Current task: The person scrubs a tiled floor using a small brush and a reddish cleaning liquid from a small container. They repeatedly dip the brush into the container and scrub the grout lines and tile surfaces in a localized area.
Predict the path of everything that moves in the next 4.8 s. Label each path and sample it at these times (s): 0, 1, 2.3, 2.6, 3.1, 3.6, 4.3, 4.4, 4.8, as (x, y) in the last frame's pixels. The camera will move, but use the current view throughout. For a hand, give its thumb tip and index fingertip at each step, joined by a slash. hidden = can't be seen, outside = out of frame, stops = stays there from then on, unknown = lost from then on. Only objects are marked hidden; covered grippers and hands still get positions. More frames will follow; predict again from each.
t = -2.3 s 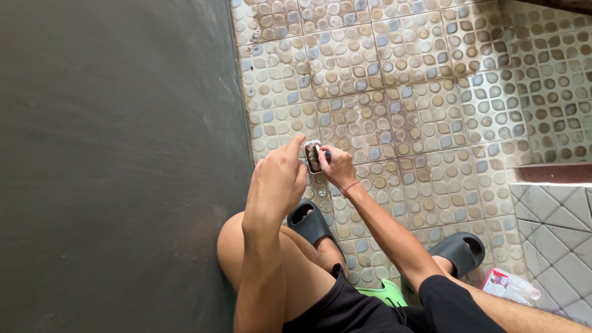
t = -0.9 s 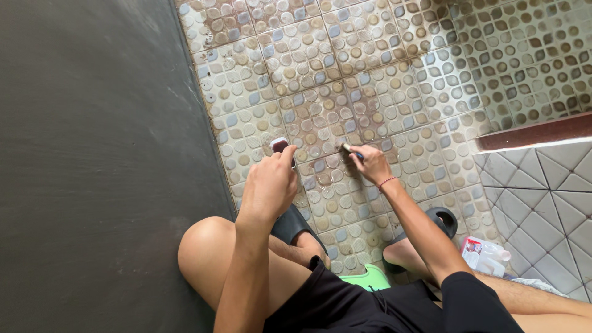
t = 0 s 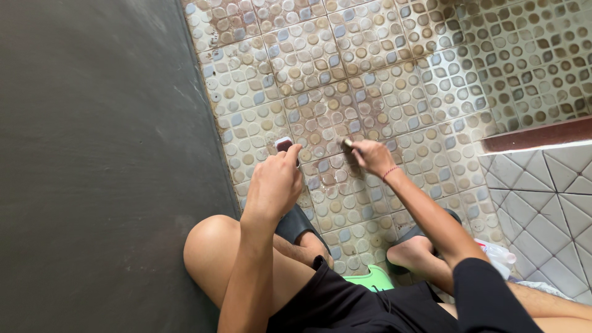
small brush with cream and blue handle: (349, 145) (345, 147) (325, 189) (318, 161) (318, 162) (322, 172) (317, 143) (307, 146) (288, 156)
left hand: (294, 167)/(297, 147) (296, 170)/(298, 148) (269, 166)/(267, 138) (272, 166)/(271, 138) (273, 165)/(270, 138) (276, 166)/(274, 140) (273, 166)/(272, 141) stops
right hand: (354, 151)/(352, 145) (344, 151)/(345, 147) (330, 206)/(324, 196) (325, 175)/(317, 168) (327, 180)/(317, 171) (334, 189)/(323, 181) (320, 146)/(321, 141) (312, 149)/(312, 143) (288, 161)/(289, 156)

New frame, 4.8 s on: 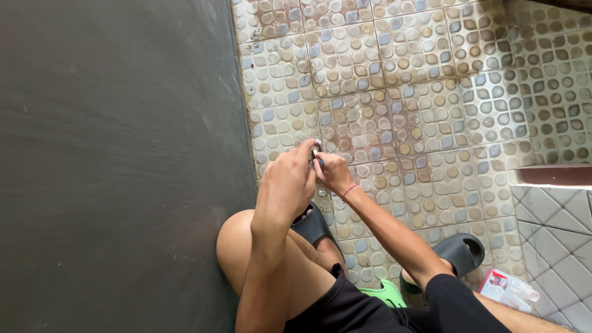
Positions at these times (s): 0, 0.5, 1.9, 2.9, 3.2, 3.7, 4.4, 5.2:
small brush with cream and blue handle: (315, 156) (314, 156) (391, 169) (429, 176) (389, 186) (455, 170) (429, 172) (379, 175)
left hand: (312, 165)/(312, 141) (311, 165)/(312, 141) (370, 181)/(384, 161) (408, 179)/(423, 168) (407, 179)/(421, 166) (405, 176)/(422, 162) (377, 180)/(384, 166) (373, 180)/(383, 161)
right hand: (315, 161)/(316, 157) (312, 163)/(314, 157) (399, 170)/(397, 166) (422, 182)/(423, 179) (386, 195)/(388, 190) (451, 171)/(451, 172) (429, 176)/(433, 174) (378, 182)/(381, 176)

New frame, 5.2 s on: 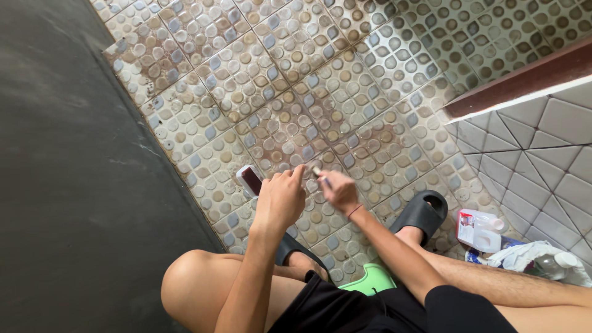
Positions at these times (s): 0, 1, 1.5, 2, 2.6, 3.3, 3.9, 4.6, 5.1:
small brush with cream and blue handle: (318, 173) (325, 177) (328, 177) (328, 156) (333, 173) (313, 193) (333, 160) (349, 150) (316, 171)
left hand: (299, 190)/(301, 167) (294, 193)/(296, 167) (283, 196)/(284, 170) (280, 194)/(279, 169) (282, 193)/(281, 169) (283, 193)/(283, 169) (281, 193)/(279, 170) (270, 191)/(268, 167) (272, 188)/(269, 164)
right hand: (321, 179)/(321, 173) (327, 193)/(323, 186) (328, 183)/(329, 180) (328, 153)/(332, 154) (332, 175)/(335, 173) (318, 202)/(313, 199) (329, 170)/(328, 165) (344, 159)/(347, 157) (320, 185)/(317, 181)

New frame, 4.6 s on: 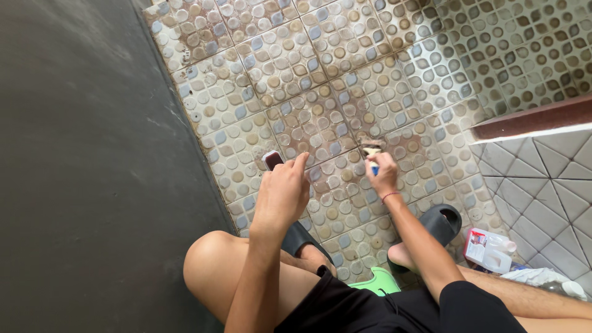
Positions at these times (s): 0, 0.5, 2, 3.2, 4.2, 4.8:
small brush with cream and blue handle: (372, 153) (337, 168) (325, 143) (316, 170) (315, 175) (285, 131)
left hand: (304, 178)/(305, 155) (305, 176)/(305, 152) (293, 162)/(290, 142) (269, 154)/(262, 132) (266, 153)/(259, 131) (264, 151)/(259, 137)
right hand: (366, 161)/(368, 160) (338, 182)/(336, 178) (322, 150)/(323, 152) (326, 187)/(318, 179) (320, 190)/(318, 183) (287, 145)/(288, 141)

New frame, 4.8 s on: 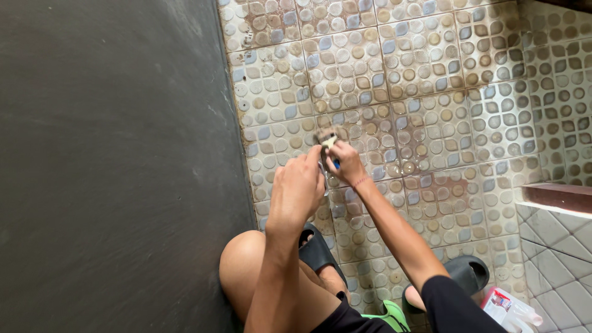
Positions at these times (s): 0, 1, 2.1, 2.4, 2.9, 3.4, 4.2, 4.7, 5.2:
small brush with cream and blue handle: (329, 142) (330, 136) (340, 150) (358, 208) (352, 156) (363, 219) (368, 163) (375, 160) (381, 169)
left hand: (319, 170)/(317, 153) (318, 170)/(315, 147) (316, 170)/(316, 148) (321, 171)/(322, 150) (328, 175)/(329, 154) (333, 178)/(337, 156) (340, 177)/(346, 157) (345, 172)/(350, 156) (346, 172)/(352, 155)
right hand: (327, 157)/(330, 153) (327, 150)/(329, 146) (339, 164)/(341, 161) (358, 226)/(358, 220) (348, 168)/(351, 166) (361, 235)/(362, 230) (363, 171)/(366, 174) (371, 171)/(373, 173) (375, 178)/(376, 180)

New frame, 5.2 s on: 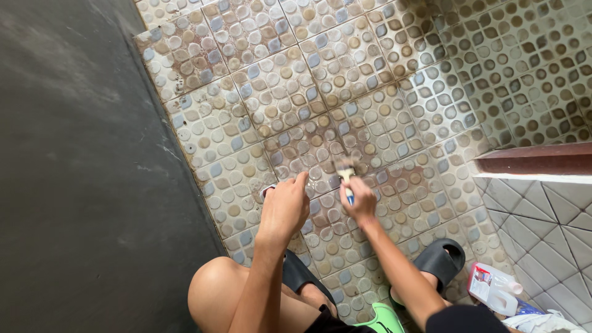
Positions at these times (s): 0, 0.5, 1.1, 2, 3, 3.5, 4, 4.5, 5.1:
small brush with cream and blue handle: (347, 175) (345, 170) (351, 210) (330, 226) (348, 211) (393, 196) (347, 217) (409, 166) (369, 181)
left hand: (303, 194)/(304, 175) (305, 194)/(307, 175) (311, 198)/(314, 179) (318, 215)/(323, 197) (321, 216)/(328, 197) (322, 217)/(327, 198) (332, 212)/(338, 198) (337, 211)/(346, 194) (338, 208)/(345, 191)
right hand: (343, 185)/(345, 186) (342, 180)/(344, 182) (347, 224)/(351, 224) (325, 235)/(329, 236) (347, 213)/(347, 217) (399, 193)/(400, 196) (352, 214)/(353, 218) (413, 166)/(411, 171) (378, 184)/(378, 181)

